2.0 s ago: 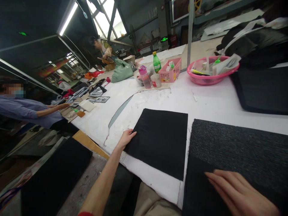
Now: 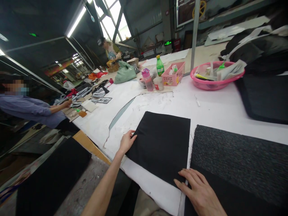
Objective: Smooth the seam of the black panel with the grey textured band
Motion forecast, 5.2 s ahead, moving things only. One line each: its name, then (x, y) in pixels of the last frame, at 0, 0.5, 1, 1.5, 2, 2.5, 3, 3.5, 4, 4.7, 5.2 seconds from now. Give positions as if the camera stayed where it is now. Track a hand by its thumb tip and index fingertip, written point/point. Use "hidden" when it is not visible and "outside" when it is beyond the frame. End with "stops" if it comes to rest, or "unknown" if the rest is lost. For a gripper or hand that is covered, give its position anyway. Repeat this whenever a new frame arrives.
left hand: (136, 135)/(135, 132) (136, 135)/(136, 133) (152, 153)/(155, 149) (165, 179)/(167, 172) (169, 189)/(166, 172) (169, 183)/(168, 177) (168, 180)/(170, 179) (168, 182)/(171, 180) (169, 182)/(171, 181) (168, 187)/(170, 182) (160, 176)/(160, 171)

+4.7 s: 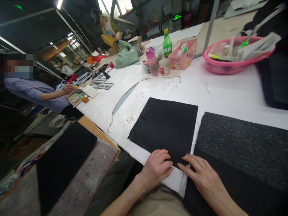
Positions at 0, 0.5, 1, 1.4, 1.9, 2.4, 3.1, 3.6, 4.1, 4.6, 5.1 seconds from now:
black panel with grey textured band: (240, 171) (240, 171) (240, 171) (240, 171) (279, 187) (280, 188) (275, 189) (276, 187) (277, 186) (275, 184) (274, 183)
left hand: (172, 168)/(173, 165) (163, 159)/(164, 154) (191, 187)/(187, 175) (201, 195)/(200, 197) (207, 186)/(203, 179) (202, 161)/(199, 155) (210, 161)/(206, 159) (208, 162)/(206, 158) (207, 158)/(205, 154) (202, 154)/(203, 156) (201, 155)/(202, 156)
right hand: (190, 169)/(180, 165) (190, 168)/(180, 165) (200, 173)/(188, 168) (223, 165)/(216, 159) (222, 163)/(216, 164) (223, 165)/(218, 164) (273, 189)/(284, 194) unknown

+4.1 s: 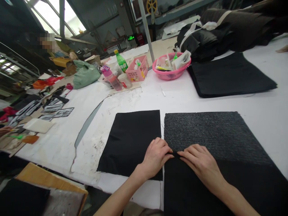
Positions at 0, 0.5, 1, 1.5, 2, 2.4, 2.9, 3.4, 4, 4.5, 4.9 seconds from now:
black panel with grey textured band: (215, 160) (209, 151) (208, 148) (208, 147) (208, 147) (211, 149) (218, 156) (219, 158) (219, 156) (219, 154) (222, 153)
left hand: (174, 156)/(172, 153) (169, 155)/(171, 156) (168, 156)/(170, 156) (168, 157)/(171, 156) (169, 157)/(171, 155) (167, 159)/(170, 154) (170, 162)/(174, 154) (167, 163)/(168, 162) (169, 164)/(172, 155) (170, 164)/(175, 154) (172, 165)/(178, 155)
right hand: (184, 156)/(180, 154) (187, 157)/(176, 154) (186, 157)/(176, 154) (186, 157)/(175, 154) (186, 157)/(175, 153) (185, 157)/(174, 153) (185, 157)/(174, 153) (186, 157)/(174, 154) (188, 155)/(179, 153) (190, 157)/(181, 155) (191, 156)/(181, 154)

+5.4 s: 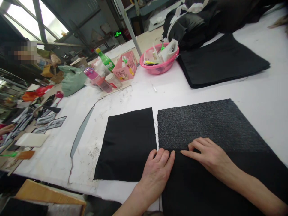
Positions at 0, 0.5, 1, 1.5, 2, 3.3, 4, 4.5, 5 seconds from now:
left hand: (169, 163)/(175, 152) (173, 162)/(180, 152) (177, 162)/(183, 152) (181, 162)/(188, 152) (186, 162)/(194, 152) (200, 161)/(211, 152) (211, 162)/(224, 153) (221, 163)/(236, 154) (227, 164)/(243, 154)
right hand: (192, 153)/(183, 152) (196, 153)/(186, 153) (200, 154)/(191, 153) (209, 154)/(197, 152) (215, 155)/(202, 152) (238, 156)/(222, 152) (255, 158)/(235, 154) (269, 160)/(246, 154) (279, 160)/(255, 154)

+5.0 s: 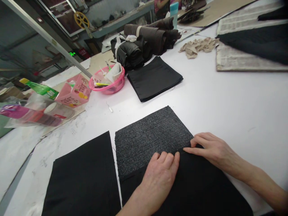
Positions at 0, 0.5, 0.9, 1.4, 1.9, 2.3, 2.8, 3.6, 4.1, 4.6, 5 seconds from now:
left hand: (172, 166)/(180, 153) (177, 164)/(184, 151) (179, 163)/(186, 150) (183, 162)/(190, 149) (185, 161)/(191, 148) (188, 161)/(194, 147) (190, 159)/(196, 146) (191, 159)/(197, 146) (192, 160)/(197, 146) (194, 160)/(198, 146) (194, 162)/(195, 150)
right hand: (196, 149)/(185, 150) (198, 148)/(188, 148) (202, 147)/(191, 147) (202, 148)/(191, 147) (205, 145)/(197, 146) (207, 146)/(197, 146) (210, 144)/(201, 141) (209, 145)/(202, 140) (207, 145)/(200, 146) (213, 150)/(201, 146) (213, 157)/(199, 146)

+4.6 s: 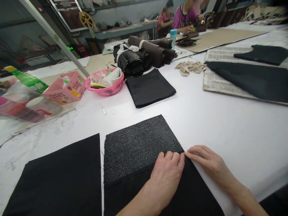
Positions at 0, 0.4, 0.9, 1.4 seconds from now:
black panel with grey textured band: (151, 168) (151, 167) (148, 167) (143, 172)
left hand: (179, 168)/(184, 154) (179, 169)/(181, 158) (127, 188)/(136, 175) (109, 199)/(118, 188)
right hand: (196, 159)/(186, 155) (195, 165)/(184, 155) (193, 163)/(183, 153) (175, 163)/(174, 158)

